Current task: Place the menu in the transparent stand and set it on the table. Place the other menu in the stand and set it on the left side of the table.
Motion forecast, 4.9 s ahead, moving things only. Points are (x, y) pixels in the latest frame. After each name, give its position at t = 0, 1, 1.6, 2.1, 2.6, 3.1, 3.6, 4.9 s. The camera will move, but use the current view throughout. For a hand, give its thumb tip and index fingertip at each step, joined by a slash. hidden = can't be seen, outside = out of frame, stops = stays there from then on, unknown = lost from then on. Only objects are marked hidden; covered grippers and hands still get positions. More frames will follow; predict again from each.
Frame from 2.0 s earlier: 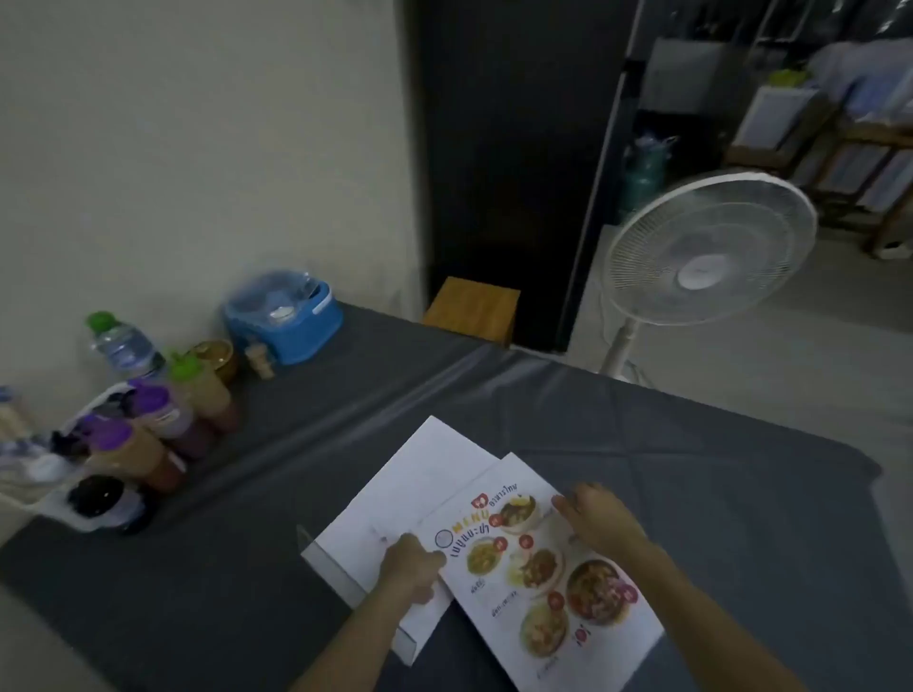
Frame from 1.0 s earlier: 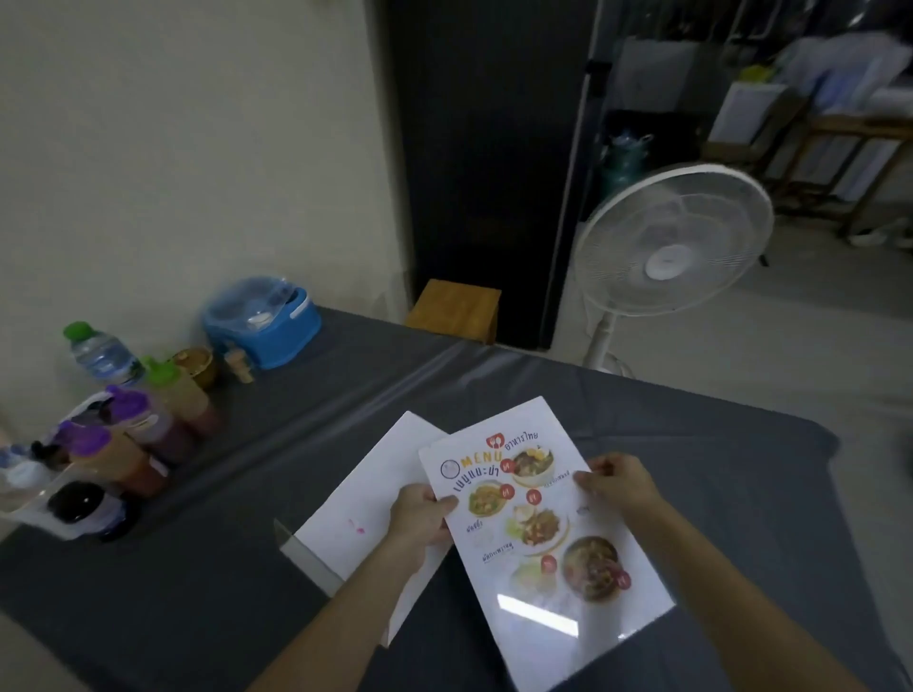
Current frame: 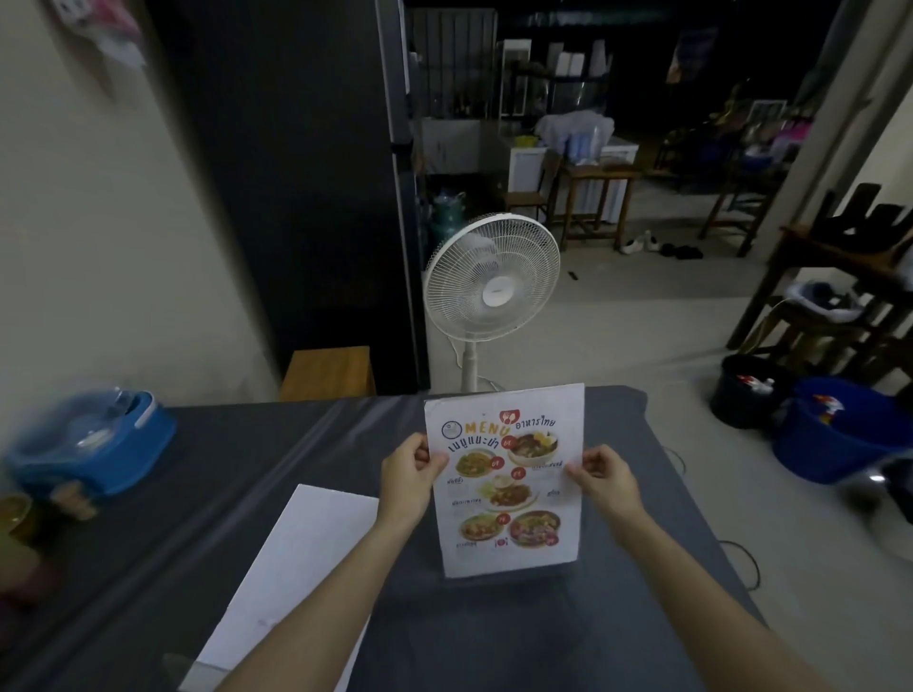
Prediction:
Chinese food menu in clear stand: (297, 585) (297, 585) (296, 597) (297, 598) (303, 595) (307, 596) (317, 601) (284, 563)
left hand: (445, 453)/(439, 455) (448, 476)/(441, 478) (377, 569)/(373, 551) (262, 605)/(258, 587) (245, 594)/(238, 583) (256, 574)/(238, 586) (266, 575)/(249, 581) (236, 525)/(258, 514)
right hand: (567, 466)/(581, 470) (572, 478)/(581, 484) (521, 585)/(533, 595) (351, 626)/(373, 583) (338, 603)/(366, 573) (363, 566)/(368, 580) (378, 557)/(384, 570) (341, 535)/(341, 550)

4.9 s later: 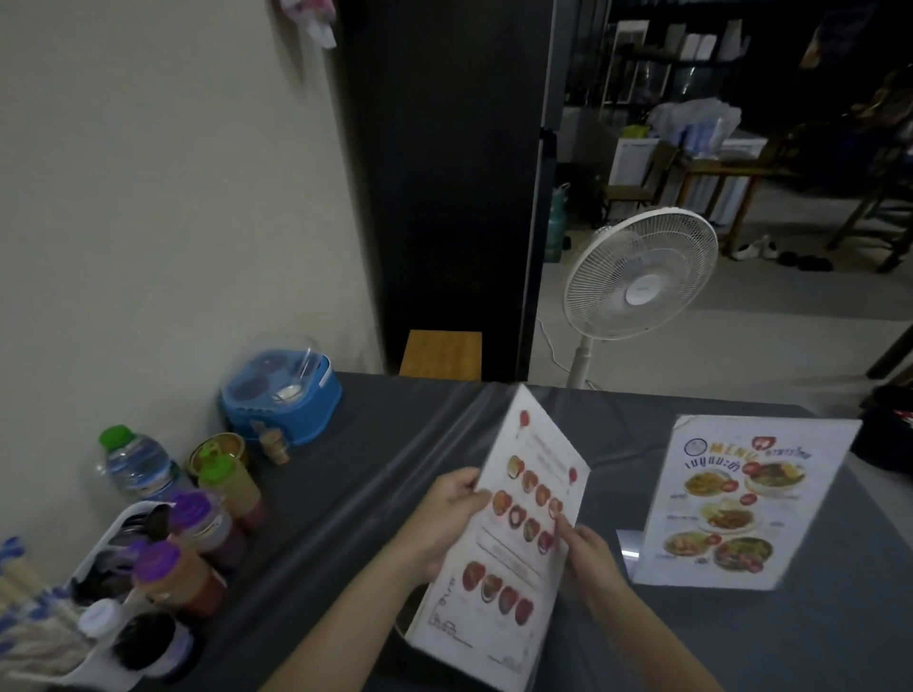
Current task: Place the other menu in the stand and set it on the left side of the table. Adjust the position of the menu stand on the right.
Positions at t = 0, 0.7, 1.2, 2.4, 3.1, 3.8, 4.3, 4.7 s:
Chinese food menu in clear stand: (509, 539) (521, 495) (527, 497) (443, 394) (384, 348) (384, 352) stops
left hand: (492, 496)/(507, 489) (465, 475)/(469, 470) (467, 467)/(465, 464) (386, 366)/(385, 363) (334, 328)/(333, 328) (335, 335)/(336, 336) (344, 381)/(348, 385) (432, 474)/(423, 465)
right hand: (552, 520)/(545, 535) (591, 473)/(588, 471) (600, 471)/(594, 469) (509, 369)/(504, 373) (431, 324)/(427, 327) (431, 325)/(432, 323) (445, 384)/(443, 381) (471, 476)/(479, 455)

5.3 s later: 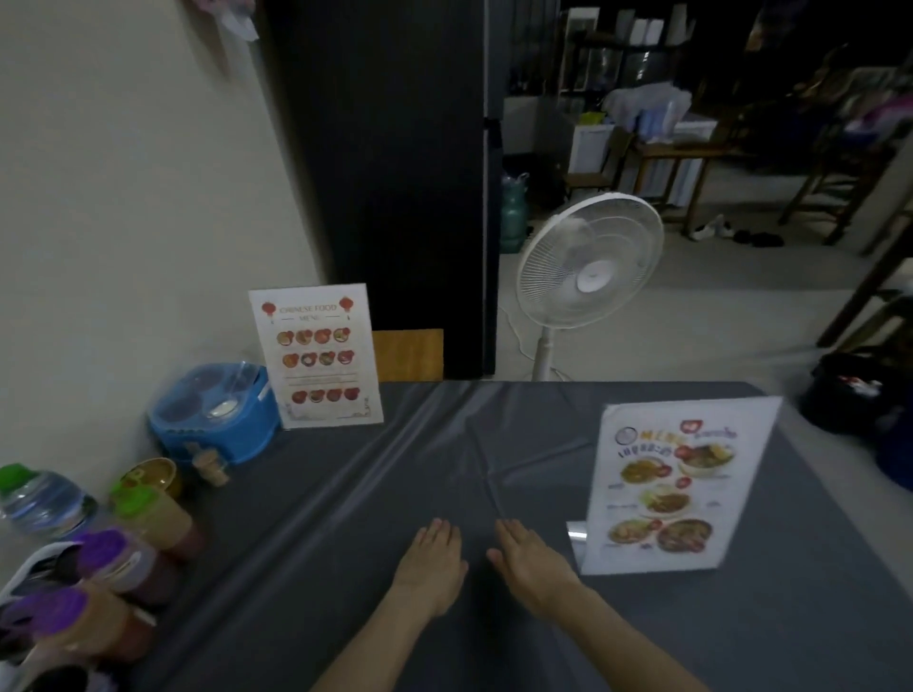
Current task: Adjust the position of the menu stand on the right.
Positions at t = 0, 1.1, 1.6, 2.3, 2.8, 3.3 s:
Thai food menu in clear stand: (669, 492) (669, 492) (672, 492) (679, 451) (723, 360) (718, 348)
left hand: (462, 552)/(450, 514) (599, 525)/(570, 489) (631, 482)/(622, 469) (621, 420)/(620, 420) (673, 332)/(668, 332) (674, 329)/(671, 327)
right hand: (499, 549)/(500, 511) (738, 549)/(719, 547) (752, 473)/(743, 468) (755, 426)/(755, 441) (799, 339)/(791, 346) (780, 332)/(772, 337)

